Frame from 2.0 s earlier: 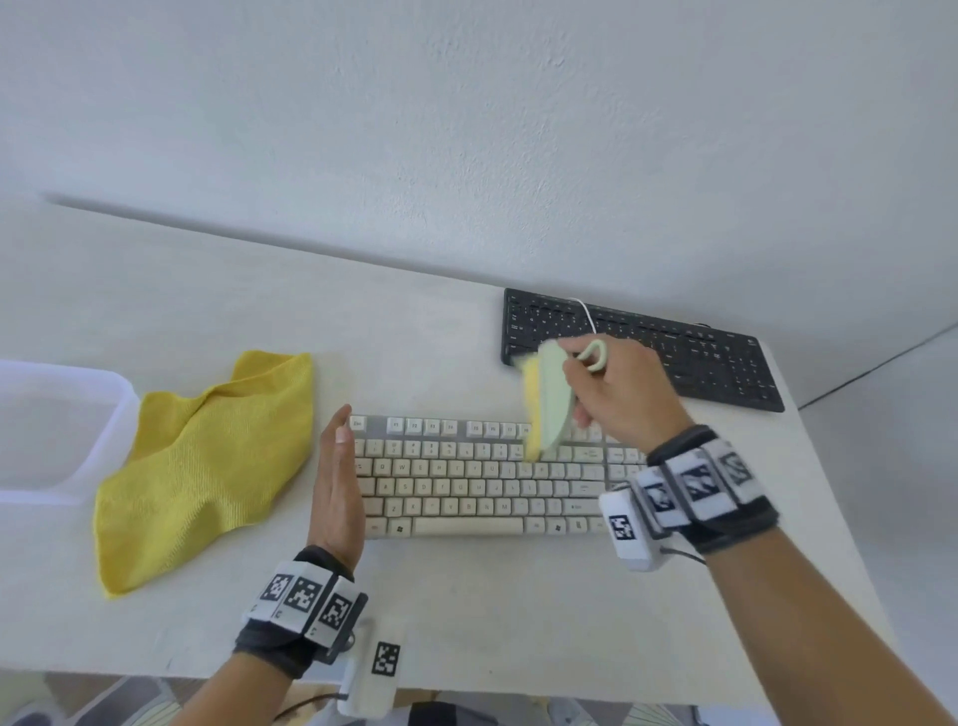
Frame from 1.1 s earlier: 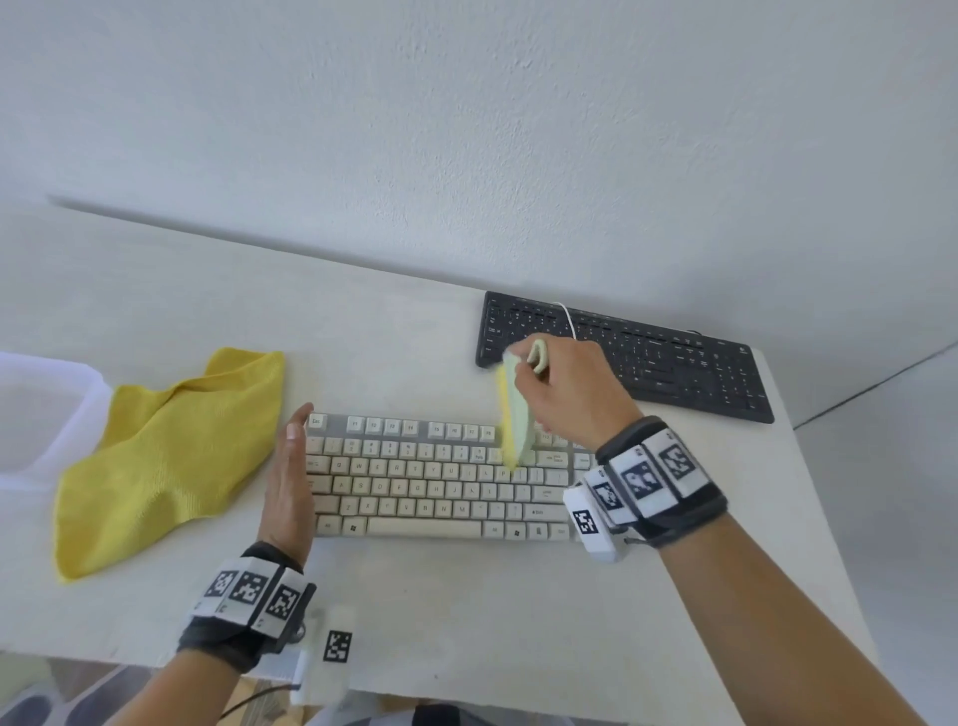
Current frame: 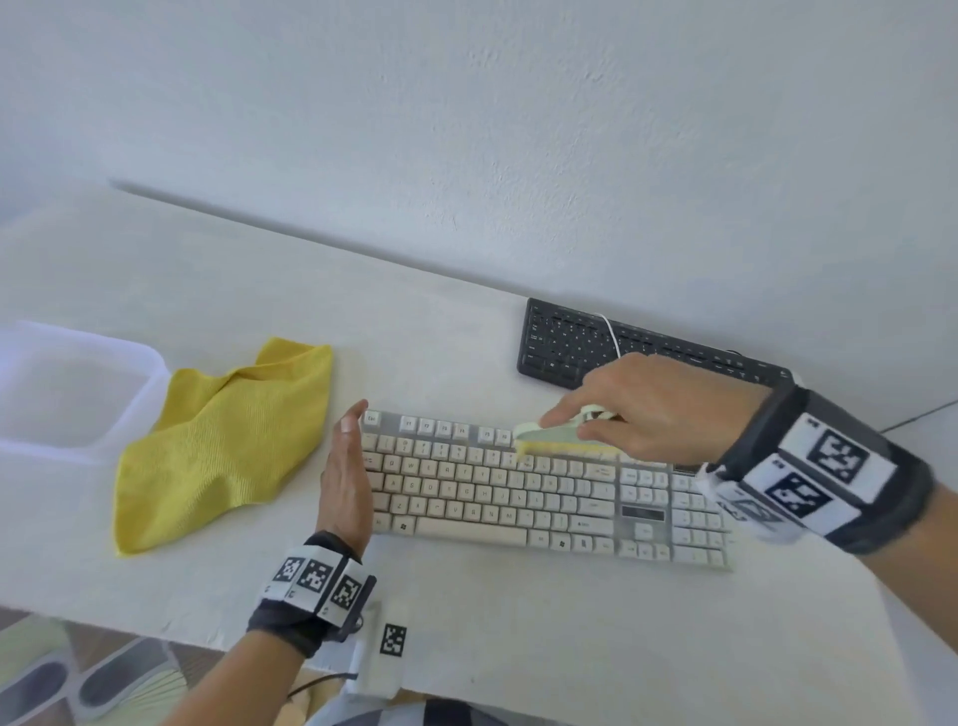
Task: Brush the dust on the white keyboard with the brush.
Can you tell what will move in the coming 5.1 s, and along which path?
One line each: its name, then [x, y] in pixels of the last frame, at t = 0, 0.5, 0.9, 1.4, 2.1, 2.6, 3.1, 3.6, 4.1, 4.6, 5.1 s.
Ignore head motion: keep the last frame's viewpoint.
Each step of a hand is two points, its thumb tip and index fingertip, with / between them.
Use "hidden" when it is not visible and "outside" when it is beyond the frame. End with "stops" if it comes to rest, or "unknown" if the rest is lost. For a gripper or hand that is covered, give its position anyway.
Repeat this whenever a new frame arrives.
green hand brush with yellow bristles: [569, 436] [625, 446] [744, 462] [708, 529] [715, 436] [680, 504] [680, 513] [665, 573] [675, 557] [379, 569] [361, 570]
left hand: [338, 418]/[366, 393] [345, 421]/[366, 397] [347, 420]/[374, 395] [352, 420]/[381, 398] [352, 419]/[368, 396] [347, 417]/[368, 397] [346, 412]/[372, 395] [346, 415]/[365, 393] [350, 398]/[367, 386] [305, 386]/[363, 393] [299, 384]/[366, 399]
right hand: [565, 421]/[531, 415] [645, 432]/[609, 422] [754, 445]/[716, 431] [730, 513]/[712, 486] [745, 432]/[737, 395] [715, 489]/[698, 460] [719, 510]/[707, 464] [692, 543]/[672, 513] [708, 537]/[686, 504] [444, 616]/[368, 585] [409, 640]/[352, 595]

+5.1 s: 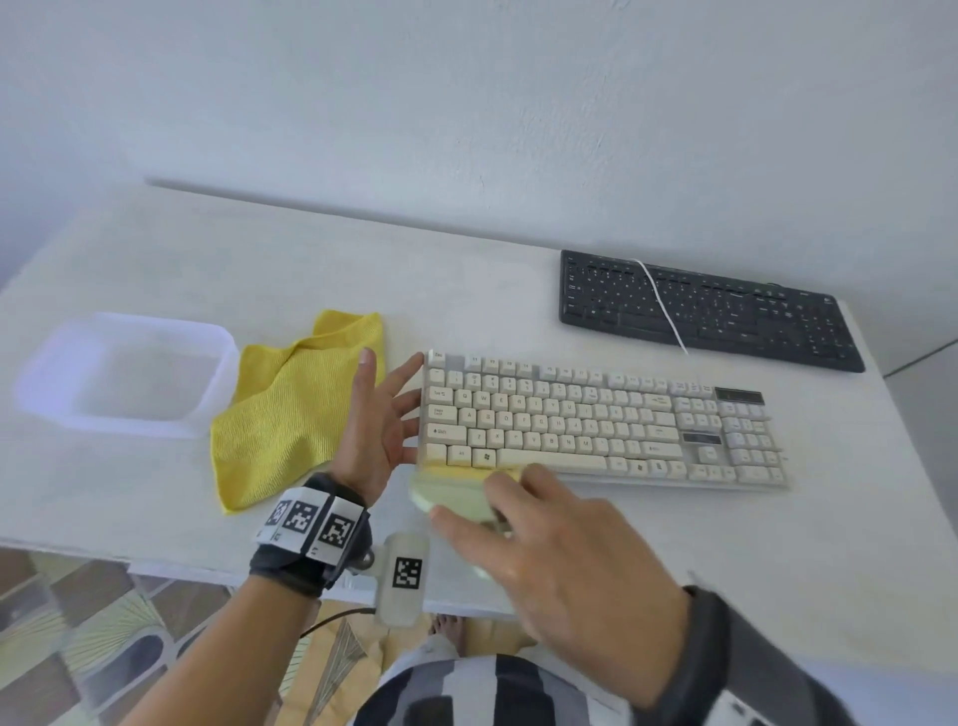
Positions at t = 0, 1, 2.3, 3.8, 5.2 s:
green hand brush with yellow bristles: [458, 494] [670, 481] [848, 489] [783, 419] [784, 464]
white keyboard: [596, 422] [596, 422] [573, 415] [600, 406] [600, 403]
left hand: [369, 340]/[424, 356] [403, 349]/[430, 348] [439, 366]/[419, 348] [461, 353]/[419, 329] [447, 345]/[417, 326]
right hand: [512, 549]/[453, 517] [733, 564]/[669, 493] [918, 539]/[875, 498] [821, 428]/[771, 417] [813, 444]/[788, 417]

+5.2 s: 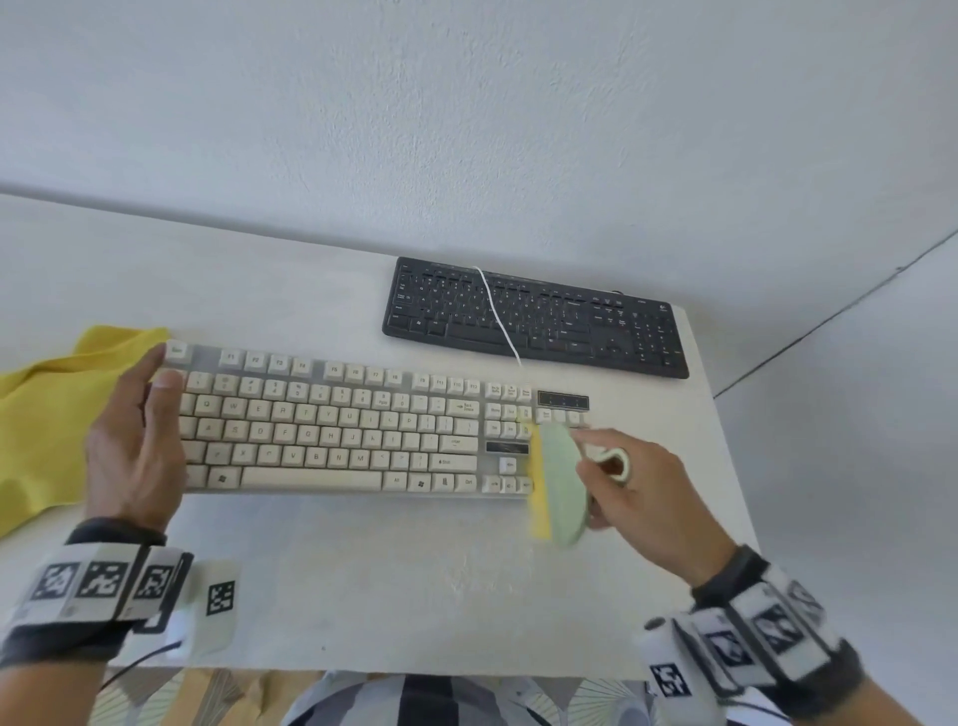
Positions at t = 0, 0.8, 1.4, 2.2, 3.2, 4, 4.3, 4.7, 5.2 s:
green hand brush with yellow bristles: [558, 482] [542, 458] [554, 522] [520, 510] [571, 517] [579, 493] [554, 457] [576, 436] [561, 468]
left hand: [153, 369]/[161, 345] [162, 360]/[170, 337] [159, 357]/[168, 336] [161, 353]/[174, 336] [181, 349]/[191, 354] [177, 359]/[169, 337] [162, 368]/[148, 337] [160, 368]/[164, 335] [145, 367]/[162, 331]
right hand: [583, 460]/[567, 432] [567, 469]/[566, 426] [579, 497]/[564, 460] [544, 498]/[534, 459] [618, 576]/[567, 533] [613, 497]/[595, 455] [576, 468]/[574, 426] [595, 457]/[598, 412] [584, 469]/[581, 428]

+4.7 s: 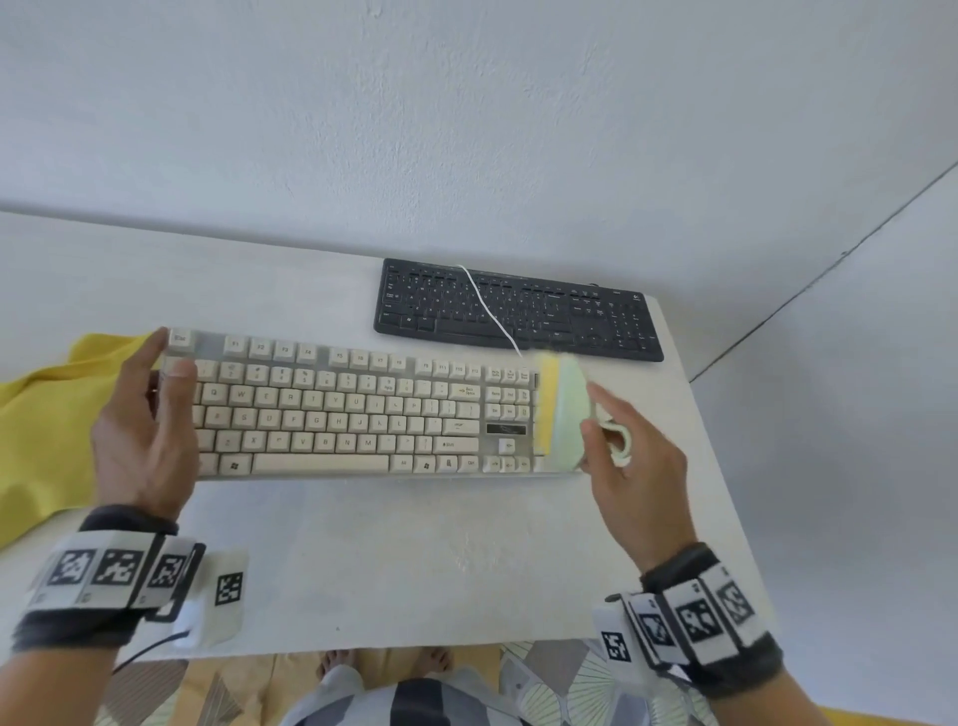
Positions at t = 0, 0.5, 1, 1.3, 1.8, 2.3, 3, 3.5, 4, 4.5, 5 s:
green hand brush with yellow bristles: [566, 410] [553, 442] [461, 367] [434, 368] [363, 307] [328, 330] [200, 249] [328, 347] [428, 348] [48, 382] [247, 384]
white keyboard: [382, 409] [383, 406] [379, 413] [379, 414] [356, 417] [341, 411] [335, 414] [353, 419] [365, 420] [373, 444] [386, 443]
left hand: [174, 362]/[174, 332] [162, 360]/[172, 328] [142, 382]/[166, 339] [143, 384]/[159, 343] [124, 383]/[164, 347] [132, 375]/[166, 343] [75, 381]/[169, 345] [129, 372]/[183, 355] [175, 405]/[164, 357] [192, 446]/[164, 403] [184, 447]/[151, 403]
right hand: [584, 427]/[585, 387] [574, 440]/[570, 404] [501, 358]/[493, 318] [452, 323]/[428, 308] [393, 258]/[379, 242] [352, 264]/[336, 257] [211, 226]/[210, 203] [361, 332]/[358, 293] [476, 358]/[449, 307] [79, 356]/[18, 330] [205, 354]/[188, 360]

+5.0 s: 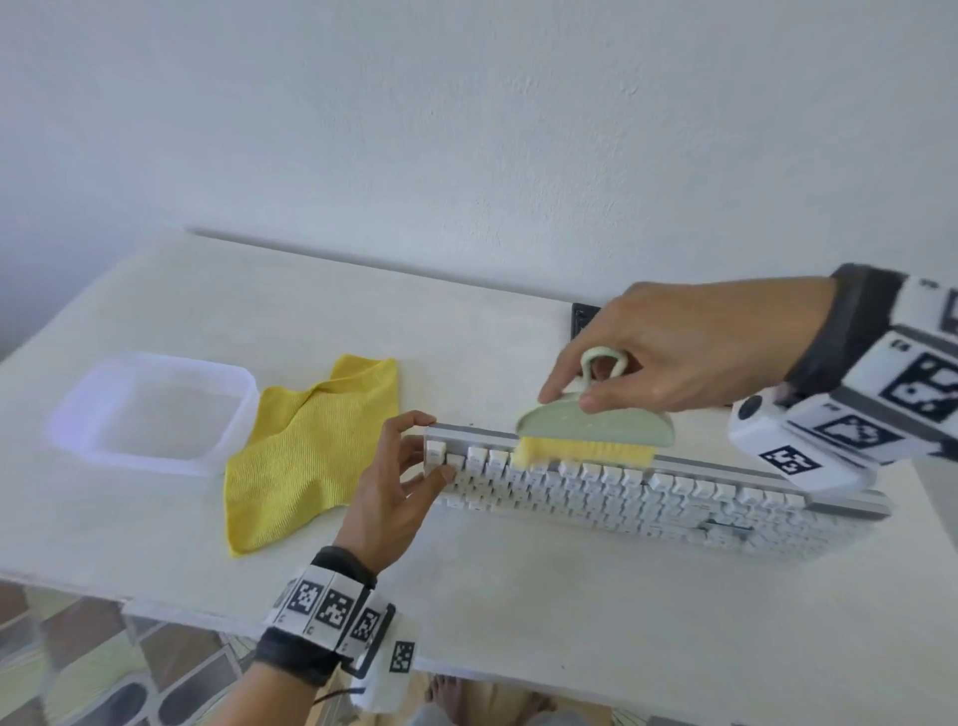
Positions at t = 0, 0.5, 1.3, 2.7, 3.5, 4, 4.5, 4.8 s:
green hand brush with yellow bristles: [594, 428] [674, 433] [861, 475] [823, 474] [870, 442] [848, 450] [634, 436] [532, 434]
white keyboard: [641, 491] [635, 487] [643, 488] [645, 483] [645, 483] [642, 484] [617, 477] [608, 478]
left hand: [449, 467]/[431, 425] [444, 468]/[433, 428] [445, 471]/[435, 430] [446, 465]/[440, 423] [447, 462]/[441, 419] [473, 459]/[443, 421] [479, 444]/[462, 424] [438, 408]/[473, 428]
right hand: [564, 398]/[533, 400] [695, 419]/[644, 411] [879, 449]/[826, 444] [834, 462]/[778, 453] [894, 422]/[844, 415] [874, 435]/[828, 409] [681, 413]/[665, 382] [570, 394]/[553, 370]

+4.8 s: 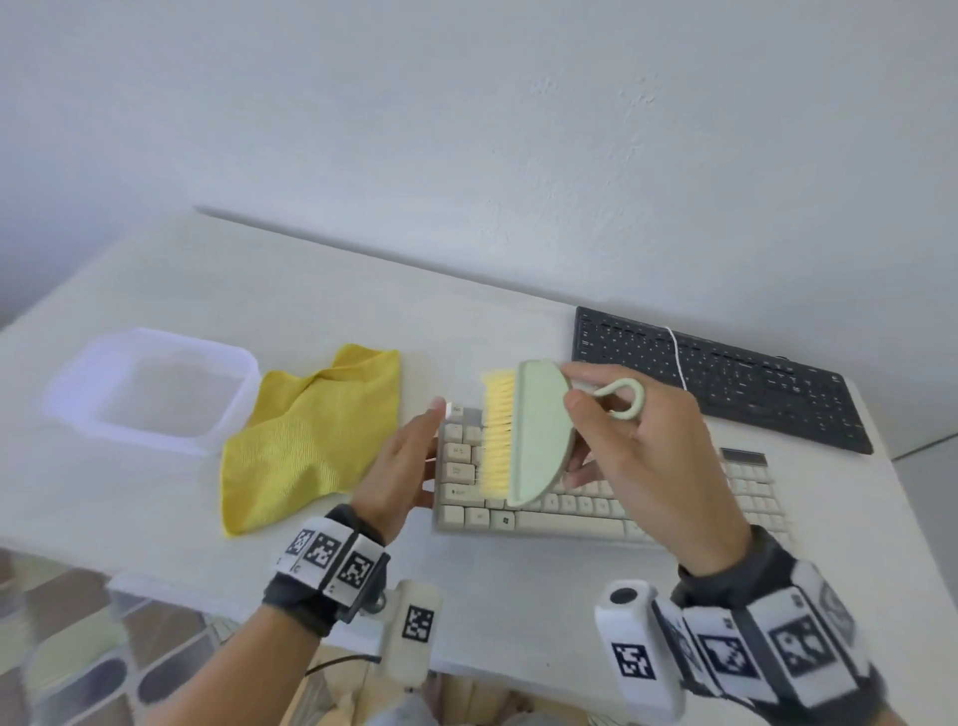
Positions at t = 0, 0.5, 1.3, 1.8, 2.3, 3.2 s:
green hand brush with yellow bristles: [534, 433] [438, 513] [566, 538] [563, 544] [588, 539] [753, 564]
white keyboard: [606, 481] [588, 472] [588, 472] [588, 472] [609, 476] [660, 493]
left hand: [440, 402]/[473, 424] [383, 372]/[466, 421] [384, 383]/[449, 405] [411, 396]/[450, 406] [478, 426]/[445, 400] [485, 429]/[439, 386]
right hand: [575, 395]/[559, 370] [446, 458]/[459, 490] [627, 590]/[561, 544] [628, 606]/[563, 565] [655, 590]/[600, 551] [825, 607]/[764, 576]

